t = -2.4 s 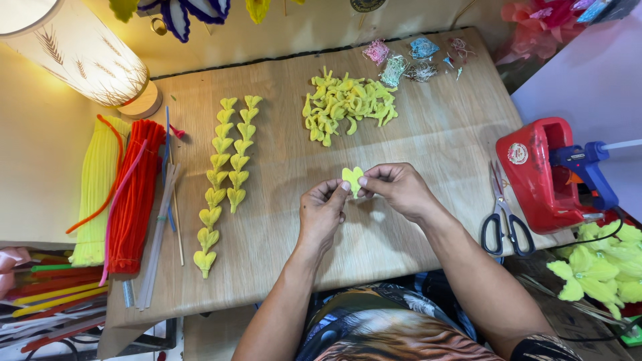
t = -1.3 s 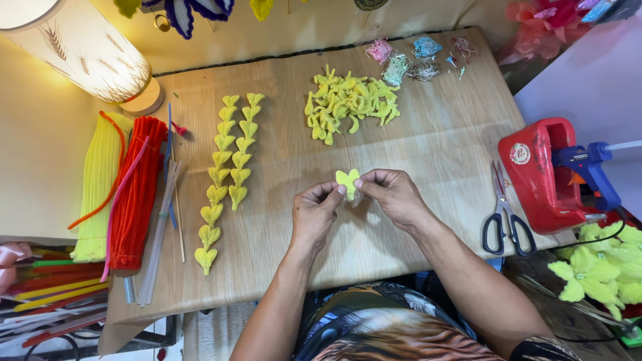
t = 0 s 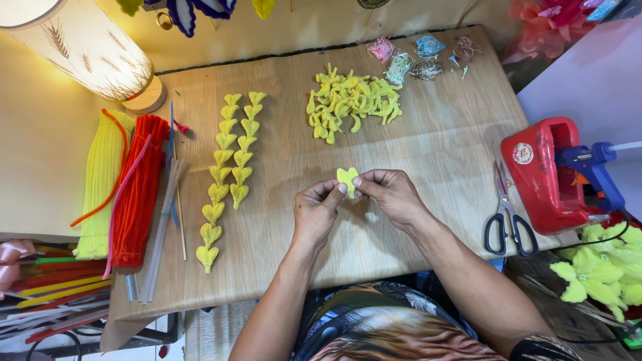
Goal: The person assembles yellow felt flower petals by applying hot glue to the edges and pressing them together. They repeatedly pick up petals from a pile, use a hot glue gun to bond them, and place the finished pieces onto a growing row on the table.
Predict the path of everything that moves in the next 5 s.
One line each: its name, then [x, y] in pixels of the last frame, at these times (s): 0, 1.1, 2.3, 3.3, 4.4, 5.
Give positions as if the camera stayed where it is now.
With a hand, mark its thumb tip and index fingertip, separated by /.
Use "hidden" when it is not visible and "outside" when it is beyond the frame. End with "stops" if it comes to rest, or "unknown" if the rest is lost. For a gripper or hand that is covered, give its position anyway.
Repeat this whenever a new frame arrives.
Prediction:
yellow felt heart: [347, 179] [235, 213] stops
blue hot glue gun: [590, 163] [590, 163] [590, 163] [590, 163] [449, 195] [444, 194]
yellow felt petal: hidden hidden [365, 196] [351, 171] [370, 172] [373, 173]
left hand: [346, 184]/[347, 183] [228, 215]/[229, 217] [365, 204]/[369, 203] [353, 178]/[353, 177] [369, 181]/[370, 177] [372, 182]/[375, 179]
right hand: [355, 181]/[354, 183] [363, 190]/[360, 188] [367, 193]/[371, 196] [431, 216]/[428, 209] [450, 204]/[428, 211] [443, 201]/[427, 213]

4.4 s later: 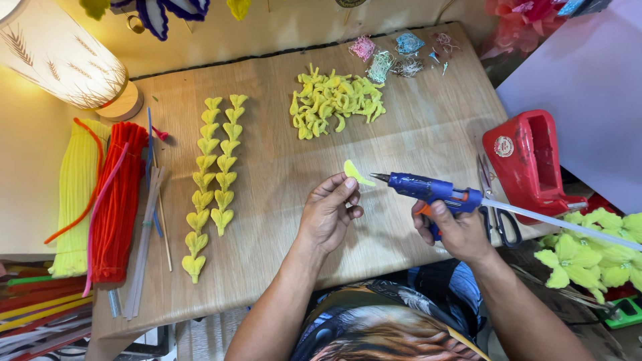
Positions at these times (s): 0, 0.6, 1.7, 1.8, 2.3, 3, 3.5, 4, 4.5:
blue hot glue gun: [433, 193] [428, 193] [429, 203] [469, 194] [565, 148] [566, 156] stops
yellow felt petal: [354, 172] [358, 174] [342, 168] [327, 165] [327, 170] [299, 182] [313, 168] [315, 173] [332, 180]
yellow felt petal: hidden hidden hidden hidden hidden hidden [331, 191] [346, 179] [349, 177]
left hand: [353, 182]/[355, 178] [357, 183]/[360, 180] [341, 178]/[342, 172] [327, 177]/[322, 170] [325, 180]/[323, 176] [301, 190]/[299, 187] [314, 177]/[313, 173] [317, 180]/[315, 179] [331, 187]/[331, 186]
right hand: [434, 202]/[413, 209] [427, 198]/[413, 212] [427, 210]/[441, 235] [462, 205]/[463, 219] [543, 147]/[573, 170] [349, 132]/[338, 129] [335, 190]/[333, 194] [352, 180]/[347, 183] [352, 177]/[350, 179]

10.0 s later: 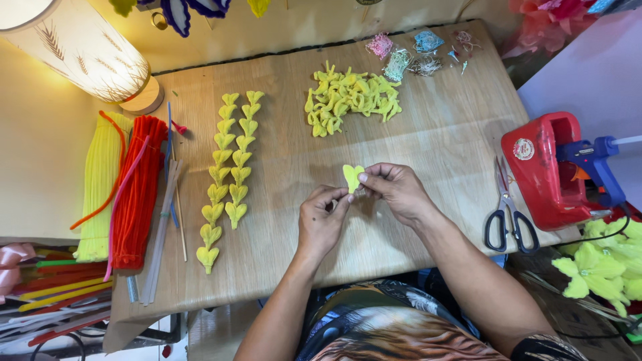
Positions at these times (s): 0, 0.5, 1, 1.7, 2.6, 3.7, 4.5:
yellow felt petal: [349, 175] [252, 218] [224, 232] [231, 228] [223, 237] hidden hidden
yellow felt petal: [357, 175] [261, 217] [233, 231] [240, 227] [231, 235] hidden hidden
left hand: [351, 196]/[349, 190] [254, 238]/[255, 234] [229, 248]/[230, 248] [234, 244]/[234, 241] [225, 254]/[225, 251] [233, 214]/[235, 214] [232, 215]/[233, 218]
right hand: [359, 176]/[361, 178] [342, 156]/[340, 142] [343, 135]/[335, 126] [361, 147]/[370, 140] [371, 152]/[374, 140] stops

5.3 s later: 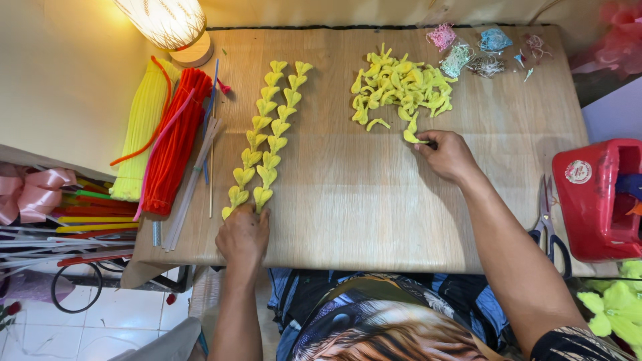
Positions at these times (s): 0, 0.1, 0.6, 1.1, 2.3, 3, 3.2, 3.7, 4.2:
blue hot glue gun: [630, 186] [630, 186] [630, 186] [630, 186] [630, 186] [630, 186] outside [603, 187] [471, 195]
yellow felt petal: [412, 137] [413, 138] [415, 139] [415, 134] [415, 194] [383, 168] [378, 165] [390, 159] [397, 164]
left hand: [266, 214]/[256, 214] [261, 214]/[255, 214] [267, 177]/[259, 181] [264, 177]/[261, 181] [418, 207]/[415, 200] [382, 180]/[382, 176] [376, 176]/[378, 172] [387, 170]/[386, 170] [393, 171]/[398, 172]
right hand: [419, 147]/[418, 140] [419, 148]/[418, 140] [419, 148]/[418, 141] [421, 146]/[418, 140] [413, 214]/[409, 218] [588, 197]/[582, 203] [637, 200]/outside [594, 206]/[553, 201] [468, 202]/[447, 210]

